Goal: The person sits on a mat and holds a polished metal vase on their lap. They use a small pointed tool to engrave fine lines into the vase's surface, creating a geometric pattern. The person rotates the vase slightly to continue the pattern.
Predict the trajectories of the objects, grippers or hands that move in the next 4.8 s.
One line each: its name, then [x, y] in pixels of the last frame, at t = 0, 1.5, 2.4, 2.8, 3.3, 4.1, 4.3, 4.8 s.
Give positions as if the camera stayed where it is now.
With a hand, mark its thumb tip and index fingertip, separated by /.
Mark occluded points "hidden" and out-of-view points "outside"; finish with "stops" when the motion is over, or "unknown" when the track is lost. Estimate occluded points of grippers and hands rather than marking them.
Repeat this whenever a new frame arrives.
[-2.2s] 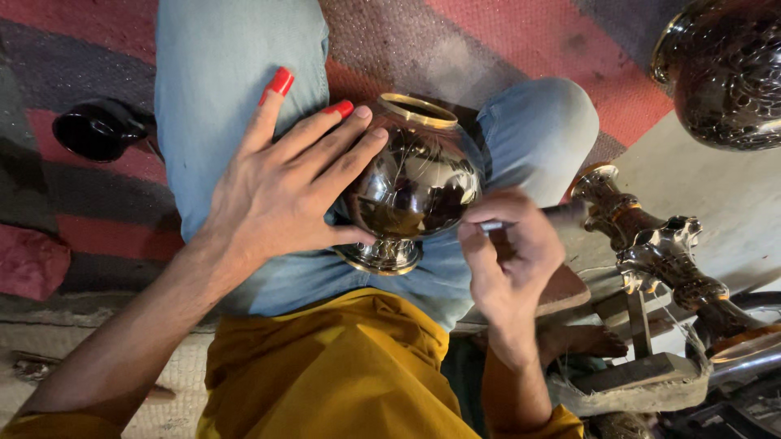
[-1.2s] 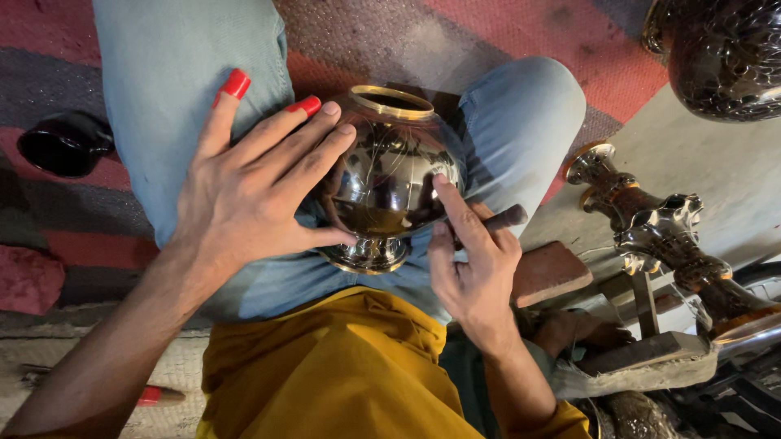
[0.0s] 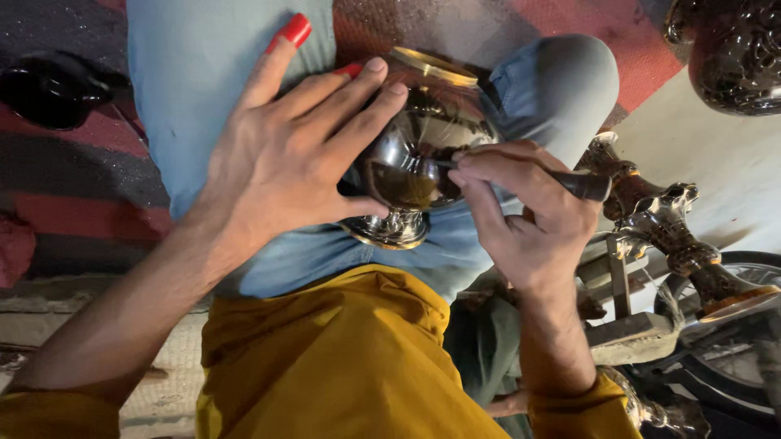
pointed engraving tool: [522, 176] [529, 173] [521, 216] [512, 226] [497, 235] [537, 219] [512, 212] [503, 208]
left hand: [379, 215]/[397, 85] [384, 214]/[395, 95] [373, 210]/[388, 93] [373, 215]/[383, 91] [374, 208]/[373, 90] [373, 206]/[345, 95] [367, 204]/[340, 94] [365, 208]/[338, 97]
right hand: [458, 173]/[473, 163] [470, 168]/[465, 165] [470, 184]/[475, 188] [462, 194]/[474, 203] [454, 194]/[466, 205] [491, 206]/[497, 207] [491, 196]/[511, 201] [484, 193]/[500, 196]

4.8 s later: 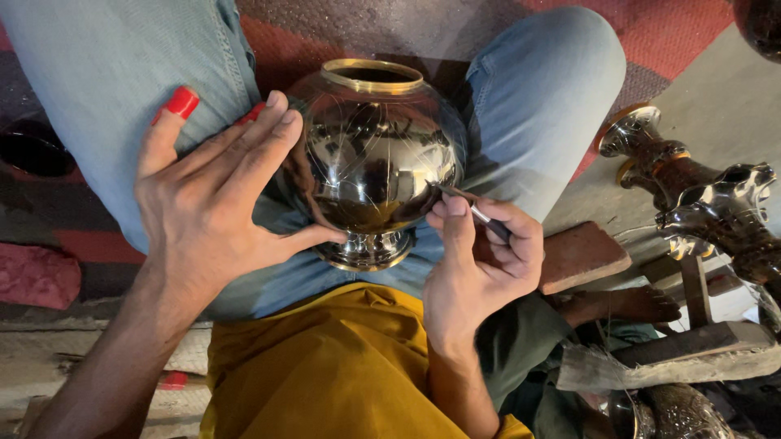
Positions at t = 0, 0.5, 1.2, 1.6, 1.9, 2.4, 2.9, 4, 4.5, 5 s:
pointed engraving tool: [484, 218] [485, 226] [482, 223] [480, 226] [478, 224] [475, 221] [469, 228] [483, 211] [458, 153] [455, 157]
left hand: [335, 228]/[285, 118] [335, 226]/[288, 119] [343, 225]/[293, 117] [342, 223]/[291, 116] [343, 223]/[290, 115] [344, 224]/[293, 112] [339, 224]/[286, 111] [345, 227]/[295, 112] [346, 231]/[307, 113] [349, 233]/[311, 114]
right hand: [461, 202]/[481, 205] [461, 199]/[475, 208] [457, 202]/[474, 205] [448, 206]/[466, 208] [448, 205]/[468, 209] [439, 209]/[461, 211] [421, 210]/[445, 217] [438, 203]/[442, 192] [397, 175]/[395, 165] [400, 176]/[395, 168]

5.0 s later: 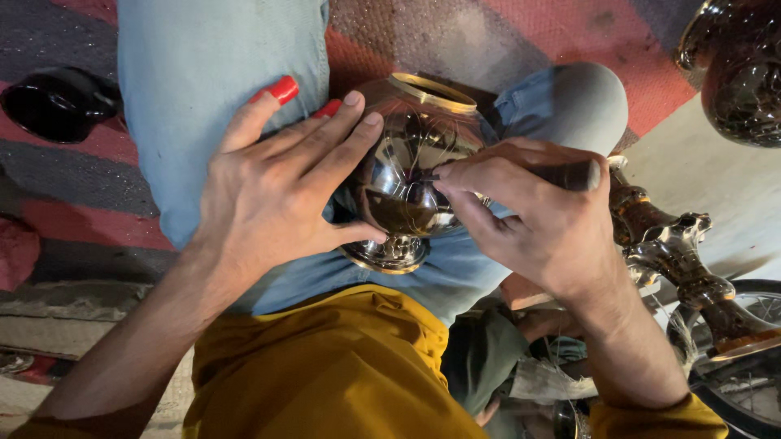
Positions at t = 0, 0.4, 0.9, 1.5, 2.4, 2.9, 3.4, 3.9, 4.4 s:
pointed engraving tool: [510, 177] [517, 176] [523, 193] [526, 202] [518, 241] [546, 230] [502, 236] stops
left hand: [377, 235]/[369, 118] [379, 233]/[369, 122] [377, 230]/[366, 123] [375, 231]/[364, 121] [380, 231]/[362, 123] [376, 231]/[347, 124] [369, 230]/[334, 133] stops
right hand: [451, 186]/[455, 179] [455, 186]/[460, 178] [461, 196]/[466, 187] [463, 197]/[468, 190] [460, 226]/[463, 218] [498, 217]/[511, 215] [478, 217]/[500, 223] [480, 217]/[496, 226] [475, 221]/[492, 227]

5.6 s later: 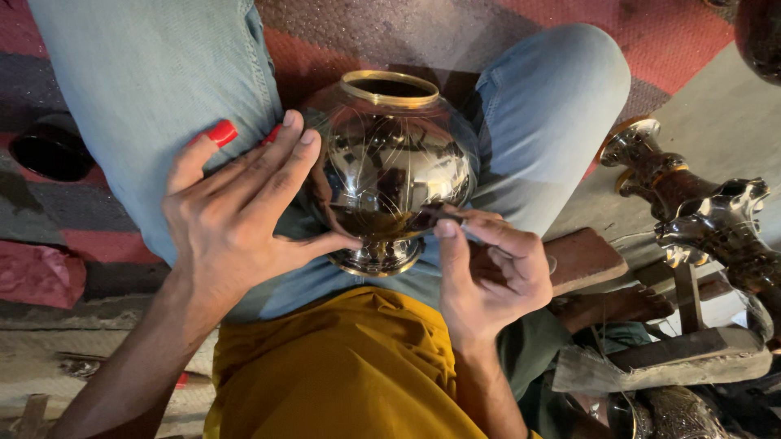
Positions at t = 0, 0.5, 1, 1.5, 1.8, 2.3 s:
pointed engraving tool: [486, 234] [482, 242] [501, 214] [483, 183] [487, 177] [482, 174]
left hand: [358, 232]/[305, 134] [354, 234]/[308, 133] [359, 232]/[311, 133] [366, 239]/[327, 124] stops
right hand: [451, 225]/[473, 227] [439, 230]/[461, 231] [466, 216]/[490, 204] [426, 187]/[449, 169] [437, 183]/[456, 166] [425, 196]/[442, 181]

